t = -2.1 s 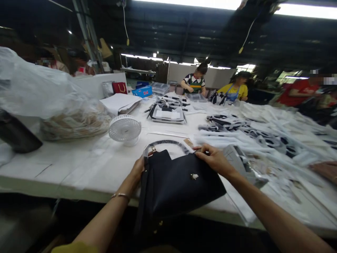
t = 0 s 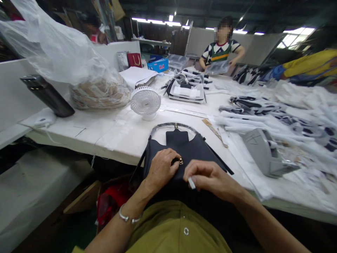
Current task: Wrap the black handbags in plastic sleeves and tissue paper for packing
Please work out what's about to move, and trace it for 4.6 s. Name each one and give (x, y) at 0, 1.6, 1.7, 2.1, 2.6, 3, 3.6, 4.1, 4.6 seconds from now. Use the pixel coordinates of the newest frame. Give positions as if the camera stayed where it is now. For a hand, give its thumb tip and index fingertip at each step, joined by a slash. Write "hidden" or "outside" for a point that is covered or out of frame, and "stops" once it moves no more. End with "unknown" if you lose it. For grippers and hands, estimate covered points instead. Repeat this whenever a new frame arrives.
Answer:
black handbag with gold clasp: (182, 160) (189, 161) (189, 159) (182, 159) (183, 161) (185, 160) (184, 156) stops
left hand: (177, 161)/(179, 160) (163, 141)/(157, 132) (164, 140)/(161, 127) (175, 133)/(177, 130) (177, 131)/(177, 130) (180, 132)/(177, 132) (181, 134)/(178, 134) stops
right hand: (191, 179)/(187, 183) (208, 135)/(205, 135) (204, 132)/(204, 127) (177, 133)/(177, 129) (181, 131)/(180, 130) (181, 136)/(179, 135) (183, 137)/(180, 135) (183, 136)/(181, 135) (185, 134)/(181, 135)

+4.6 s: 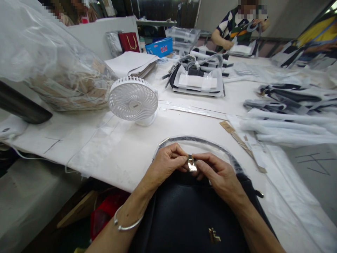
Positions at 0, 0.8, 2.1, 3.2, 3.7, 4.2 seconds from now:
black handbag with gold clasp: (196, 216) (197, 214) (204, 250) (214, 200) (219, 231) hidden
left hand: (190, 158)/(186, 159) (192, 165)/(188, 158) (158, 140)/(157, 135) (167, 156)/(163, 146) (167, 170)/(158, 145) (187, 182)/(170, 154)
right hand: (197, 161)/(191, 158) (191, 169)/(191, 160) (234, 156)/(227, 150) (249, 176)/(237, 171) (199, 249)/(194, 190) (231, 203)/(229, 179)

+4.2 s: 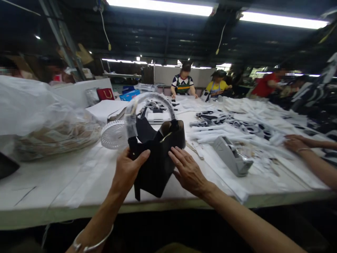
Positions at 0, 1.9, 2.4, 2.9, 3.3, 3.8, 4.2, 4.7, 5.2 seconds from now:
narrow translucent plastic sleeve: hidden hidden hidden (267, 164) (271, 176) (196, 221) (166, 240) outside (149, 232)
left hand: (149, 151)/(144, 149) (164, 188)/(162, 181) unknown
right hand: (177, 169)/(168, 152) (191, 166)/(192, 156) (264, 162)/(261, 162) (263, 167)/(262, 170) (269, 170)/(273, 175) (206, 230)/(207, 236) (188, 229)/(186, 233) (169, 215)/(173, 215) (161, 200)/(163, 200)

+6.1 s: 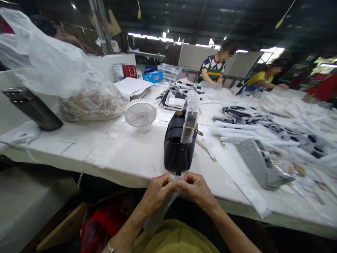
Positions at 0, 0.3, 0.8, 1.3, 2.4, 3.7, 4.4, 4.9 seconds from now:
narrow translucent plastic sleeve: (164, 204) (170, 196) (164, 197) (163, 194) (192, 184) (155, 202) (156, 188) (158, 193)
left hand: (177, 182)/(169, 190) (175, 180)/(170, 188) (171, 175)/(167, 184) (169, 173)/(165, 182) (186, 223)/(187, 232) (160, 171)/(158, 179) (161, 179)/(158, 185) (163, 182)/(160, 193)
right hand: (177, 182)/(183, 187) (181, 175)/(184, 182) (180, 164)/(185, 165) (178, 165)/(182, 168) (179, 190)/(178, 195) (184, 175)/(185, 173) (179, 181)/(182, 183) (180, 179)/(181, 181)

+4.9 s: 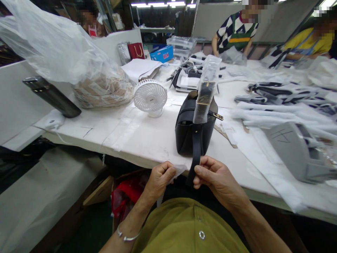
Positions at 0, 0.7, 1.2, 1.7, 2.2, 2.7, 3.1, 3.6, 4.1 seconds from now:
black handbag with gold clasp: (195, 126) (197, 126) (196, 125) (195, 126) (196, 126) (196, 126) (196, 122) (195, 119) (195, 116)
narrow translucent plastic sleeve: (171, 177) (174, 182) (176, 178) (177, 179) (181, 177) (192, 177) (193, 166) (193, 161) (194, 163)
left hand: (177, 167)/(173, 177) (174, 174)/(175, 187) (176, 174)/(177, 180) (176, 175)/(179, 178) (182, 176)/(183, 175) (191, 159)/(187, 163) (191, 135)/(187, 140) (191, 135)/(186, 137) (193, 141)/(190, 141)
right hand: (196, 166)/(196, 168) (201, 162)/(202, 163) (196, 163)/(199, 165) (194, 164)/(197, 165) (190, 165)/(193, 167) (209, 158)/(203, 159) (204, 154)/(197, 156) (194, 136)/(192, 143) (192, 129)/(198, 143)

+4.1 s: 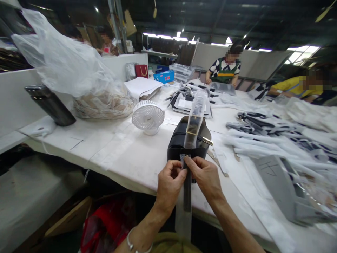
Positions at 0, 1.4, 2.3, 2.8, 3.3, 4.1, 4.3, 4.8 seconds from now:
black handbag with gold clasp: (189, 144) (185, 152) (190, 148) (193, 150) (194, 152) (191, 150) (190, 152) (185, 152)
narrow translucent plastic sleeve: (184, 195) (177, 196) (182, 193) (187, 185) (188, 188) (185, 183) (184, 185) (187, 185)
piece of clear tape: hidden hidden hidden hidden hidden (322, 233) (318, 236) (187, 167)
left hand: (185, 169)/(182, 169) (173, 193)/(176, 196) (190, 167)/(187, 176) (196, 171)/(188, 174) (198, 173)/(189, 176) (194, 169)/(188, 177) (192, 169)/(189, 178) (191, 172)/(191, 182)
right hand: (185, 158)/(190, 172) (182, 159)/(187, 169) (187, 157)/(190, 171) outside/(327, 203) unknown

